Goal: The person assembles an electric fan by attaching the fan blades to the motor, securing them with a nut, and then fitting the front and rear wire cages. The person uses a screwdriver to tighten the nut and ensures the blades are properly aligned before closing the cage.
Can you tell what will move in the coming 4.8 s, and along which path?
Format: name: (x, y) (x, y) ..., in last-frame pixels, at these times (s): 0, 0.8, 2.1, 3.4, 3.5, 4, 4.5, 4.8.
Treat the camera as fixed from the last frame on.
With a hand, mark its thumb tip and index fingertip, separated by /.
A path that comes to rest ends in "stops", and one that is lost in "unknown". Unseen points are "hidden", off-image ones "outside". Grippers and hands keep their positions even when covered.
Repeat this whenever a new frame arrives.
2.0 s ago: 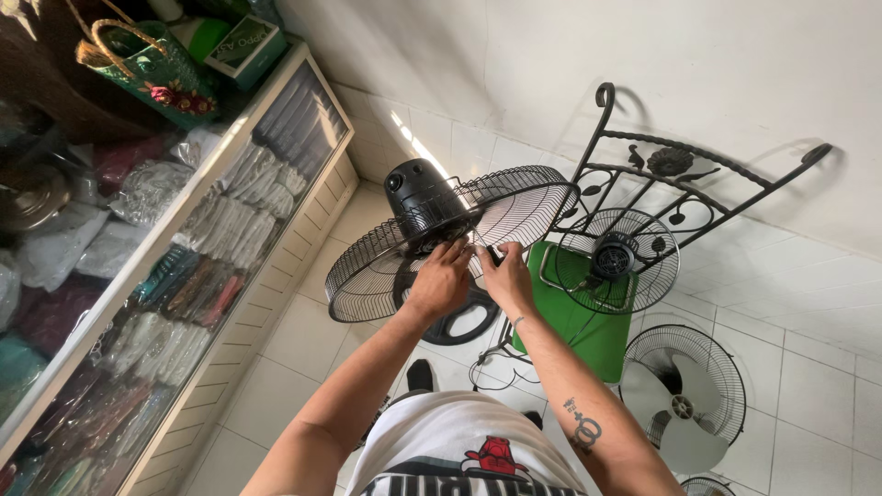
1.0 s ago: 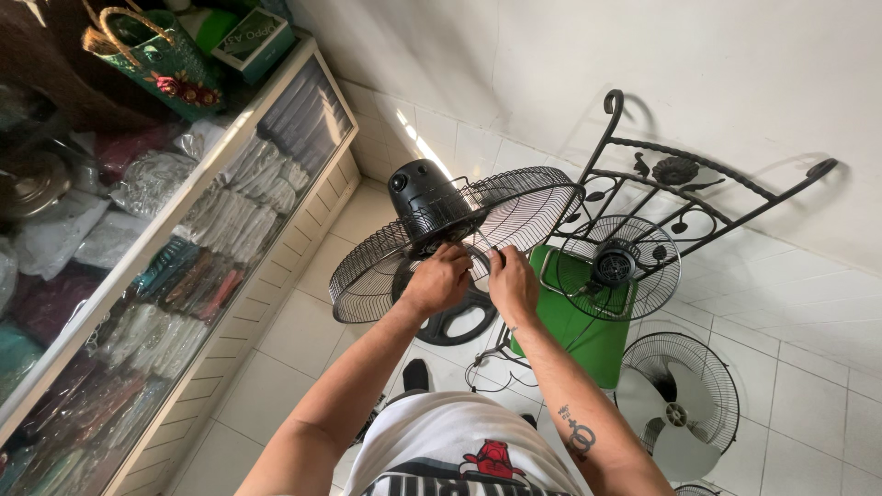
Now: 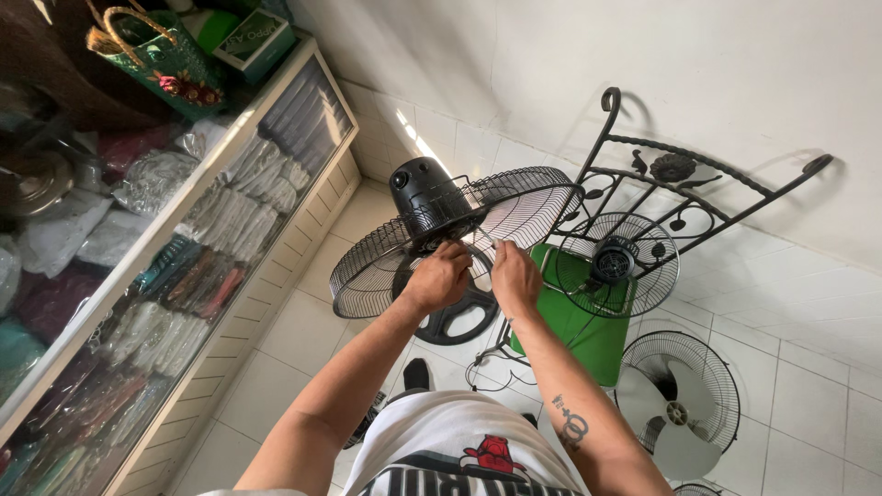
black-handled screwdriver: (482, 248) (482, 247) (480, 249) (558, 425) (559, 435) (574, 462) (622, 477) (671, 480)
left hand: (464, 272)/(467, 264) (467, 273)/(469, 266) (468, 276)/(470, 267) (555, 426)/(551, 425) (555, 439)/(552, 438) (583, 470)/(573, 456) (628, 484)/(621, 466) outside/(673, 495)
right hand: (497, 243)/(500, 253) (492, 249)/(502, 244) (487, 240)/(480, 242) (556, 452)/(571, 429) (555, 469)/(572, 441) outside outside outside

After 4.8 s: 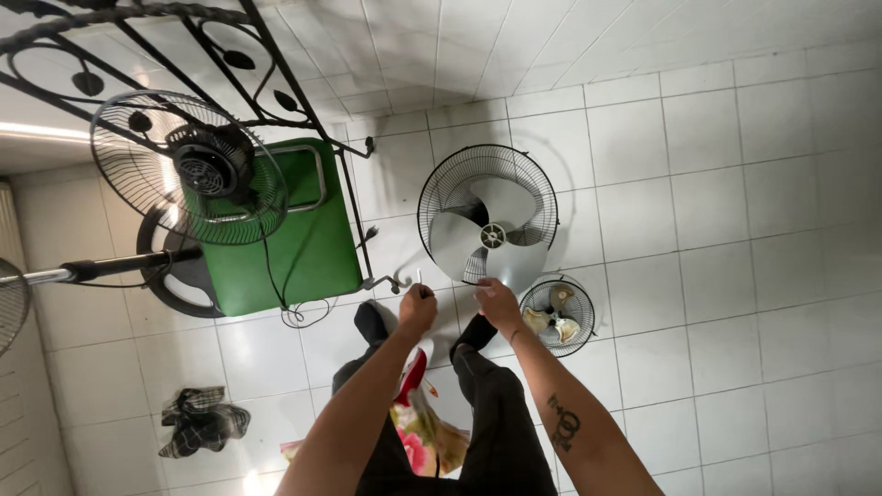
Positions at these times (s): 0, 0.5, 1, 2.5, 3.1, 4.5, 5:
grey three-blade fan propeller: (492, 236) (492, 236) (521, 232) (351, 282) (126, 365) outside outside
black-handled screwdriver: (422, 285) (462, 255) (464, 258) (309, 346) (34, 466) outside outside
left hand: (431, 297)/(432, 296) (469, 261)/(473, 261) (471, 262)/(476, 261) (356, 365)/(307, 312) (37, 481)/(79, 439) outside outside
right hand: (474, 290)/(474, 281) (501, 252)/(512, 250) (488, 257)/(486, 263) (386, 345)/(378, 331) (94, 450)/(51, 445) outside outside

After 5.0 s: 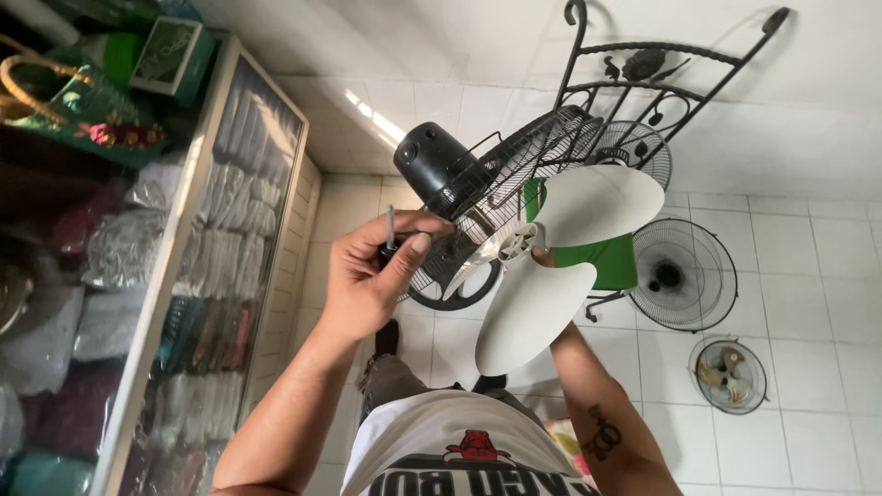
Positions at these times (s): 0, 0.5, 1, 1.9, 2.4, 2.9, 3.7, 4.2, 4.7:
grey three-blade fan propeller: (524, 248) (519, 247) (523, 250) (515, 245) (506, 239) (505, 231) (446, 209) (447, 192) (427, 255)
black-handled screwdriver: (389, 241) (345, 140) (381, 143) (385, 143) (390, 149) (390, 152) (320, 235) (347, 305) (390, 364)
left hand: (424, 243)/(437, 229) (375, 157)/(371, 129) (403, 170)/(388, 123) (404, 170)/(397, 125) (409, 174)/(396, 123) (406, 176)/(391, 124) (352, 227)/(333, 192) (375, 292)/(359, 258) (413, 362)/(414, 338)
right hand: (524, 255)/(519, 244) (498, 249)/(500, 238) (504, 262)/(507, 251) (486, 232)/(493, 213) (488, 237)/(490, 217) (485, 240)/(493, 219) (464, 204)/(468, 201) (470, 203)/(450, 215) (474, 304)/(464, 307)

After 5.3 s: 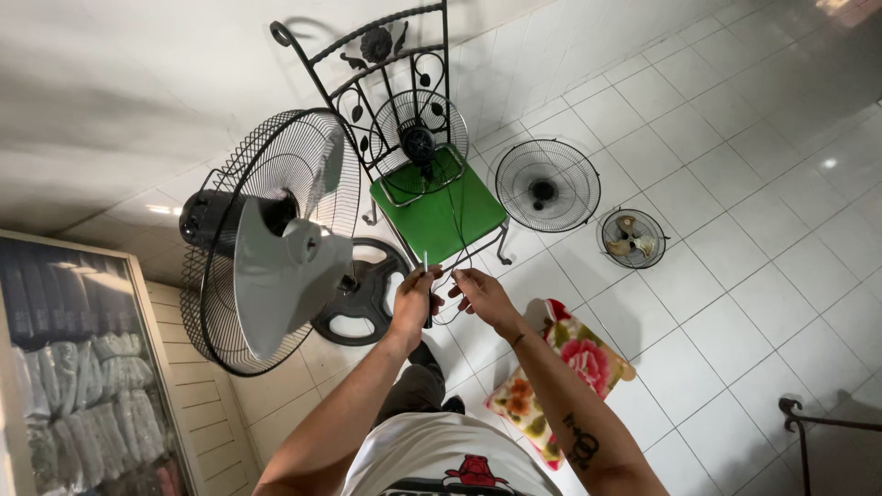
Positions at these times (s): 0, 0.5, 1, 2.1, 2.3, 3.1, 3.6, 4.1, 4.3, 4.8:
black wire front fan cage: (547, 186) (547, 186) (547, 186) (547, 186) (547, 186) (547, 186) (547, 186) (547, 186) (547, 186) (633, 168)
black-handled screwdriver: (426, 287) (430, 259) (475, 221) (614, 214) (660, 208) (685, 175) (648, 195) (602, 225) (593, 236) (593, 244)
left hand: (428, 276)/(439, 271) (425, 238)/(432, 235) (462, 205)/(466, 207) (604, 205)/(602, 205) (648, 200)/(644, 198) (696, 170)/(690, 169) (657, 189)/(654, 190) (613, 217)/(595, 227) (604, 229)/(583, 238) (600, 240)/(589, 239)
right hand: (458, 272)/(451, 282) (455, 214)/(452, 225) (487, 178)/(487, 190) (625, 170)/(619, 179) (662, 157)/(655, 166) (712, 156)/(701, 157) (674, 177)/(666, 172) (630, 207)/(625, 200) (622, 217)/(614, 209) (619, 229)/(614, 225)

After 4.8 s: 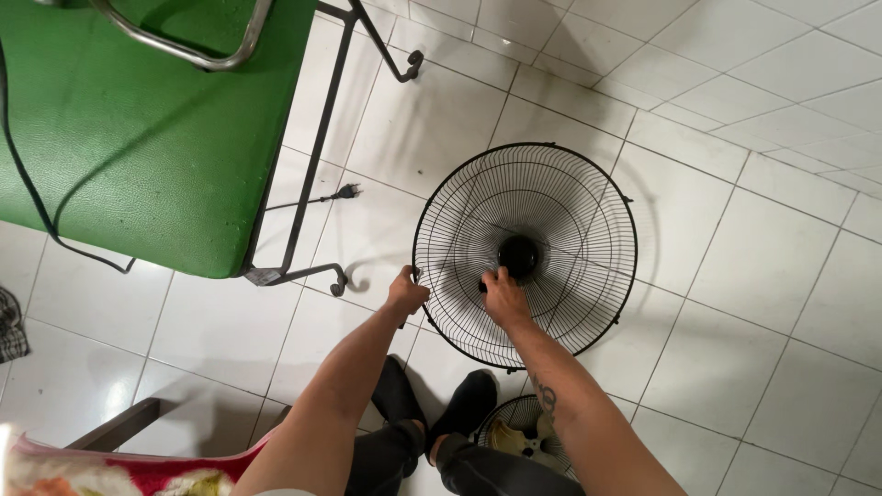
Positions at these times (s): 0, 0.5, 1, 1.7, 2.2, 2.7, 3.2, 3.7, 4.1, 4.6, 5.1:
black wire front fan cage: (524, 255) (522, 264) (521, 239) hidden hidden outside outside hidden hidden hidden outside
black-handled screwdriver: (411, 287) (370, 350) outside hidden hidden hidden hidden hidden hidden hidden hidden
black plastic blade nut: (487, 284) (543, 363) hidden hidden hidden hidden hidden hidden hidden hidden hidden
left hand: (424, 291)/(419, 271) (389, 358)/(389, 320) outside unknown
right hand: (486, 296)/(488, 282) (530, 324)/(524, 303) unknown

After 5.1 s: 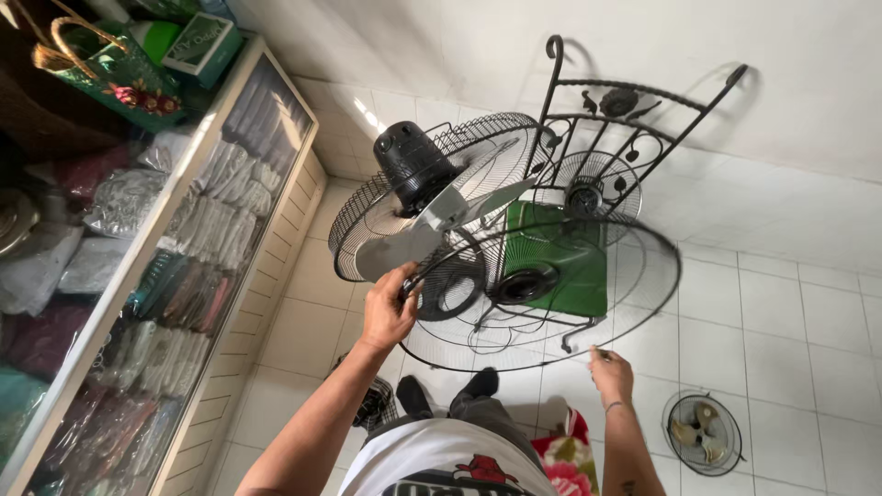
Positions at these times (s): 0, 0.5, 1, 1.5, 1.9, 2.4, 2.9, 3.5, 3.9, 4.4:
black wire front fan cage: (535, 287) (448, 332) (402, 336) (408, 361) (405, 344) (399, 354) (395, 349) stops
black-handled screwdriver: (407, 288) (384, 294) (361, 301) (337, 307) (334, 312) (325, 317) stops
black plastic blade nut: hidden (542, 327) (533, 254) (492, 235) (464, 228) (465, 231) (470, 227) (473, 229) stops
left hand: (418, 284)/(415, 263) (414, 321)/(407, 276) (388, 322)/(381, 270) (386, 318)/(403, 243) (385, 313)/(379, 241) (373, 321)/(376, 246) (371, 318)/(384, 245) (371, 318)/(387, 246) (373, 316)/(383, 247) (376, 323)/(387, 251)
right hand: (594, 347)/(592, 358) (556, 303)/(537, 314) (545, 242)/(527, 238) (494, 217)/(490, 227) (475, 225)/(467, 224) (475, 230)/(468, 228) (470, 232)/(476, 225) (468, 237)/(479, 227) (485, 230)/(481, 227) (481, 230)/(487, 224)

